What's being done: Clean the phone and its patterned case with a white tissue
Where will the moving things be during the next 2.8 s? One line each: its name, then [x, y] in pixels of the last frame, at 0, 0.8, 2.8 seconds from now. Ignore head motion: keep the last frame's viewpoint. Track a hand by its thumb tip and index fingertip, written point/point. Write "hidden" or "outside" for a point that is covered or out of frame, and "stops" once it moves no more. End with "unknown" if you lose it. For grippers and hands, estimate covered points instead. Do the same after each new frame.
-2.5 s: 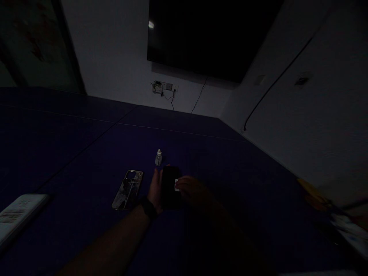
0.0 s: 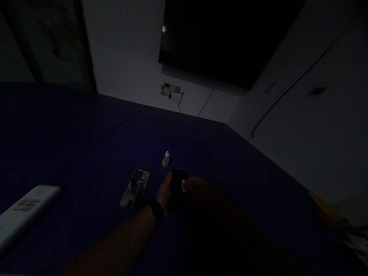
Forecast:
white tissue: [184, 186] [187, 181] [178, 195]
right hand: [187, 194]/[181, 191] [190, 184]/[185, 182] [181, 203]/[175, 200]

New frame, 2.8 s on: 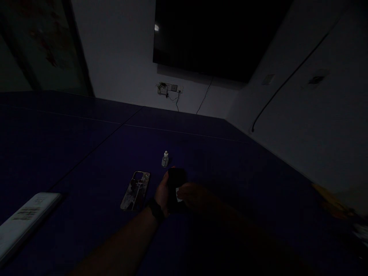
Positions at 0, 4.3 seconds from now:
white tissue: [179, 195] [170, 212]
right hand: [182, 202]/[175, 200] [170, 219]/[169, 220]

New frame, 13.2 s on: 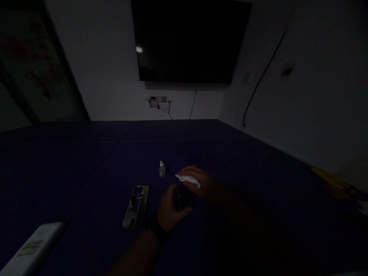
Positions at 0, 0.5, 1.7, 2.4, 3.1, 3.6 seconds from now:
black smartphone: [181, 195] [180, 198] [181, 200] stops
white tissue: [189, 180] [187, 187] stops
right hand: [183, 184]/[177, 178] [183, 192]/[176, 190] [184, 192]/[180, 191] unknown

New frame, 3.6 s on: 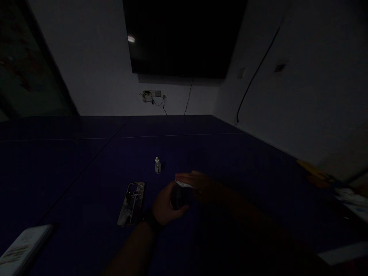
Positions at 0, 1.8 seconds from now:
white tissue: [184, 185] [180, 196]
right hand: [192, 193]/[174, 184] [189, 205]/[175, 202]

